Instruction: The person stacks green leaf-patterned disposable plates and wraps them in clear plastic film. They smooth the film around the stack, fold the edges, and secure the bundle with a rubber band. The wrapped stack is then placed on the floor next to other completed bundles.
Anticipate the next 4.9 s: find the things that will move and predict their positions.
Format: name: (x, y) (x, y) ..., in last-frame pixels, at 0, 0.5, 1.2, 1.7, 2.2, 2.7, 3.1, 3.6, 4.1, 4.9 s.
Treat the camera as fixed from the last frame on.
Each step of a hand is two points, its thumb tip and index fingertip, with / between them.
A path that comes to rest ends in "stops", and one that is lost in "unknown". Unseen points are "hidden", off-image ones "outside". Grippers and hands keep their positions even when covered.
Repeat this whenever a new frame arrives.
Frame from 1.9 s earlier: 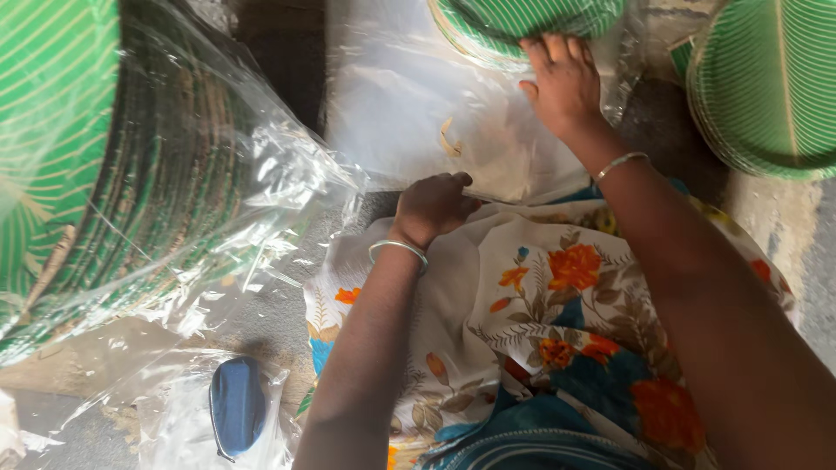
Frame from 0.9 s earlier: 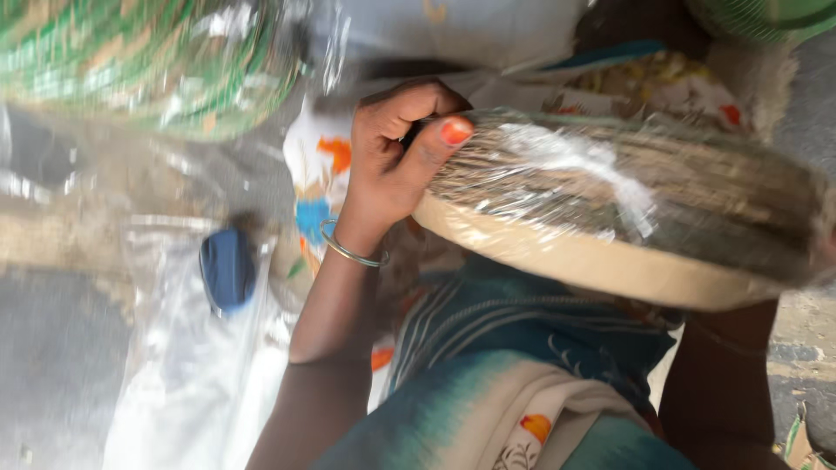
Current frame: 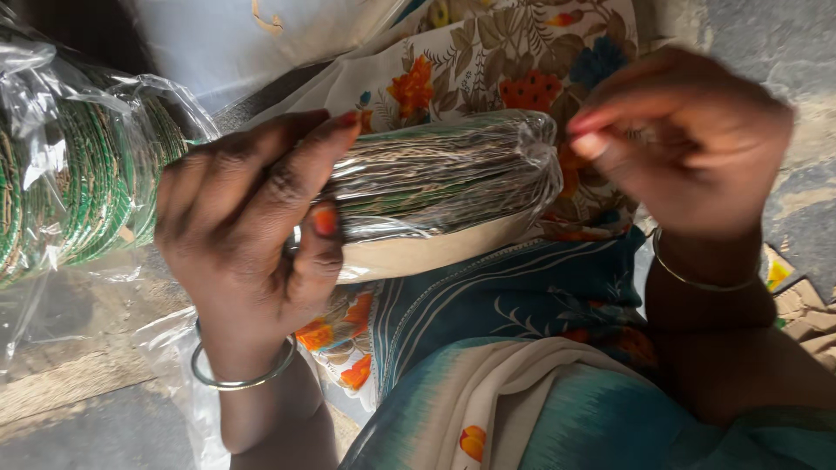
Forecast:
plastic-wrapped stack of green plates with tan undersides: (418, 196) (391, 181) (384, 175) (386, 169) (386, 168) (377, 179) (387, 162) (383, 159) (406, 131) (448, 87)
left hand: (334, 207)/(343, 129) (501, 152)/(508, 110) (503, 148)/(508, 84) (505, 143)/(503, 80) (499, 140)/(506, 88) (548, 127)/(532, 111) (527, 149)/(531, 119) (495, 122)/(500, 99) (412, 65)/(349, 4) (337, 100)/(281, 22)
right hand: (573, 116)/(580, 96) (550, 149)/(545, 122) (579, 177)/(536, 135) (547, 166)/(533, 114) (545, 133)/(551, 123) (555, 163)/(563, 146) (533, 144)/(538, 113) (599, 103)/(597, 89) (678, 35)/(687, 1) outside

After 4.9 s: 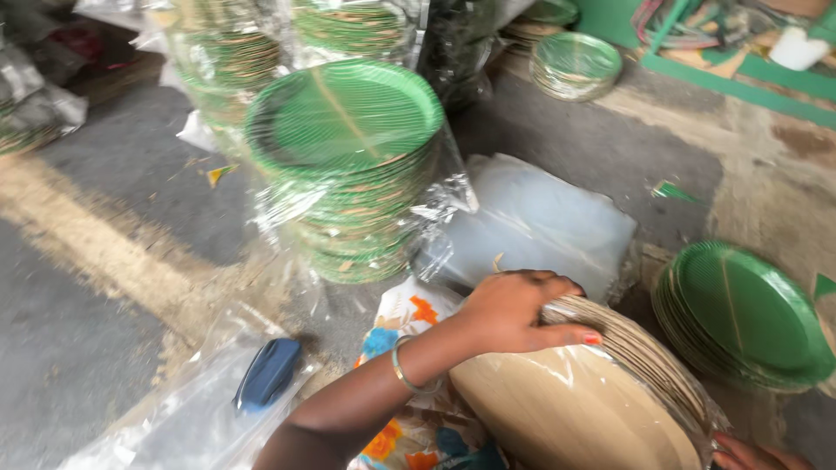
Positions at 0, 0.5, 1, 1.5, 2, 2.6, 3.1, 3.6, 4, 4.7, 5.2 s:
plastic-wrapped stack of green plates with tan undersides: (581, 398) (583, 400) (581, 402) (579, 399) (580, 404) (582, 403) (578, 402) (584, 401) (565, 401) (553, 385) (550, 389)
left hand: (587, 342)/(571, 291) (557, 341)/(539, 303) (542, 328)/(528, 302) (538, 321)/(522, 310) (538, 329)/(525, 314) (537, 330)/(523, 313) (548, 330)/(530, 315) (532, 389)/(532, 307) (595, 452)/(563, 306) (518, 352)/(528, 326) (527, 350)/(516, 313)
right hand: (707, 445)/(693, 421) outside outside outside outside outside outside outside/(735, 400) (673, 418)/(659, 386) (603, 382)/(598, 359) (575, 360)/(549, 341)

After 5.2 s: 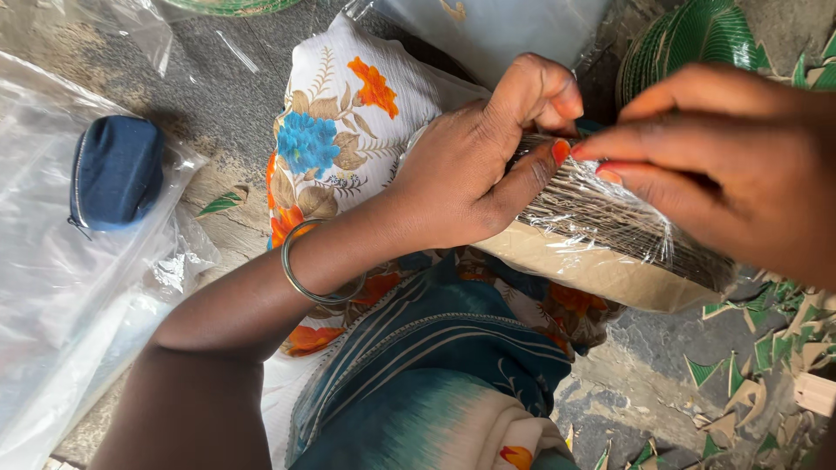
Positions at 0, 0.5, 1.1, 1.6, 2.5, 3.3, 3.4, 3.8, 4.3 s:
plastic-wrapped stack of green plates with tan undersides: (575, 215) (570, 215) (579, 214) (571, 212) (580, 227) (569, 229) (574, 232) (573, 234) (564, 235)
left hand: (545, 159)/(551, 106) (549, 149)/(545, 92) (554, 152)/(553, 108) (567, 155)/(573, 115) (575, 174)/(584, 156) (576, 169)/(588, 159) (576, 178)/(594, 165) (572, 192)/(584, 172) (567, 184)/(577, 173)
right hand: (619, 180)/(587, 151) (603, 188)/(597, 159) (634, 181)/(625, 161) (634, 174)/(643, 139) (624, 182)/(625, 156) (609, 198)/(597, 152) (608, 198)/(596, 158) (601, 192)/(591, 162) (598, 200)/(598, 162)

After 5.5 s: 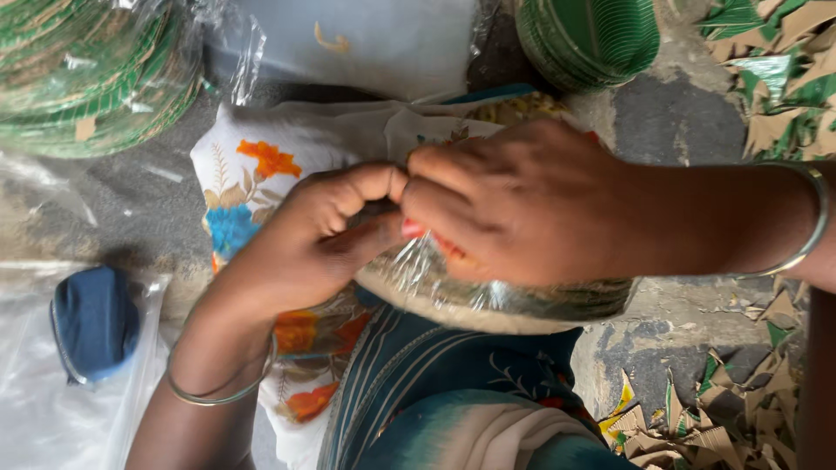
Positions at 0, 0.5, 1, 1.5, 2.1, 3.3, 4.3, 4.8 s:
plastic-wrapped stack of green plates with tan undersides: (496, 255) (510, 211) (504, 246) (508, 177) (510, 169) (475, 186) (486, 187) (485, 184)
left hand: (414, 220)/(425, 212) (431, 137)/(428, 117) (377, 179)/(374, 168) (389, 74)/(386, 67) (472, 126)/(484, 61) (480, 119)/(453, 46) (475, 23)/(445, 85) (488, 64)/(444, 84)
right hand: (462, 235)/(450, 199) (531, 146)/(511, 106) (433, 228)/(446, 198) (559, 150)/(565, 119) (515, 117)/(523, 101) (487, 153)/(483, 28) (509, 176)/(513, 135) (471, 159)/(477, 147)

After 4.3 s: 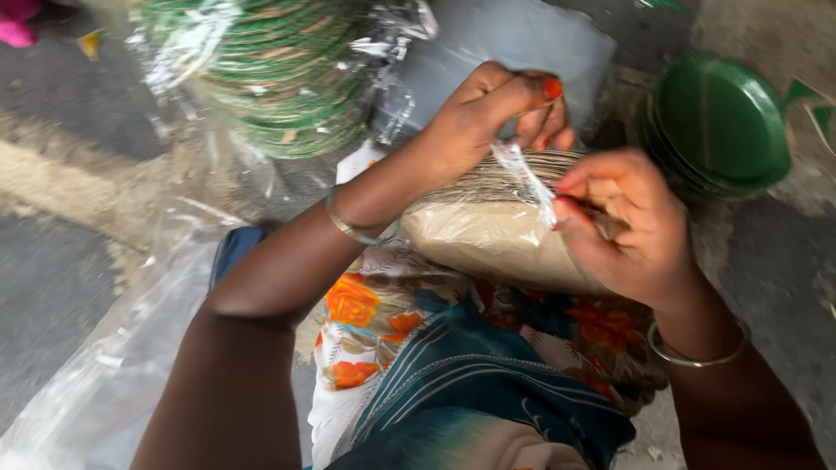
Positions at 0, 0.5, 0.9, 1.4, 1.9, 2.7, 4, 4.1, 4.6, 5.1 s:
plastic-wrapped stack of green plates with tan undersides: (536, 219) (536, 218) (559, 191) (525, 201) (547, 246) (553, 190) (550, 207) (553, 219) (587, 225) (528, 256)
left hand: (546, 96)/(521, 139) (554, 127)/(520, 138) (555, 133)/(554, 129) (547, 182)/(530, 189) (598, 215)/(598, 192) (515, 163)/(511, 149) (479, 175)/(456, 177) (478, 182)/(457, 185) (505, 206)/(498, 185) (459, 224)/(492, 186)
right hand: (556, 215)/(562, 178) (527, 194)/(533, 186) (535, 26)/(536, 13) unknown

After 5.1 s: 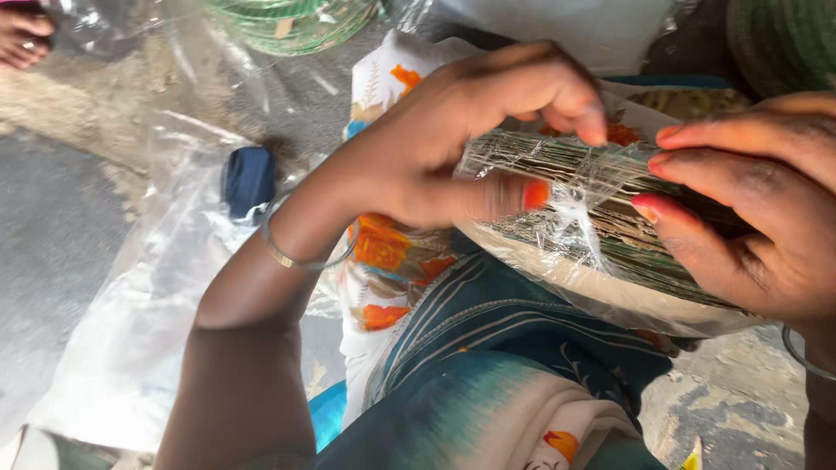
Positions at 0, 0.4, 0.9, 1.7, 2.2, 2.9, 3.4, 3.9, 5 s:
plastic-wrapped stack of green plates with tan undersides: (607, 235) (615, 225) (617, 193) (646, 181) (614, 213) (620, 205) (615, 210) (617, 195) (607, 187)
left hand: (521, 196)/(575, 145) (559, 167)/(577, 148) (627, 193)/(591, 122) (588, 145)/(608, 145) (602, 188)/(603, 143) (599, 174)/(591, 152) (588, 181)/(582, 157) (570, 170)/(558, 153) (563, 148)/(568, 108)
right hand: (645, 203)/(665, 161) (603, 190)/(625, 132) (624, 138)/(639, 111) (710, 119)/(725, 89) (624, 165)/(645, 128) (638, 171)/(657, 141) (658, 166)/(645, 152) (638, 136)/(627, 102) (627, 144)/(654, 121)

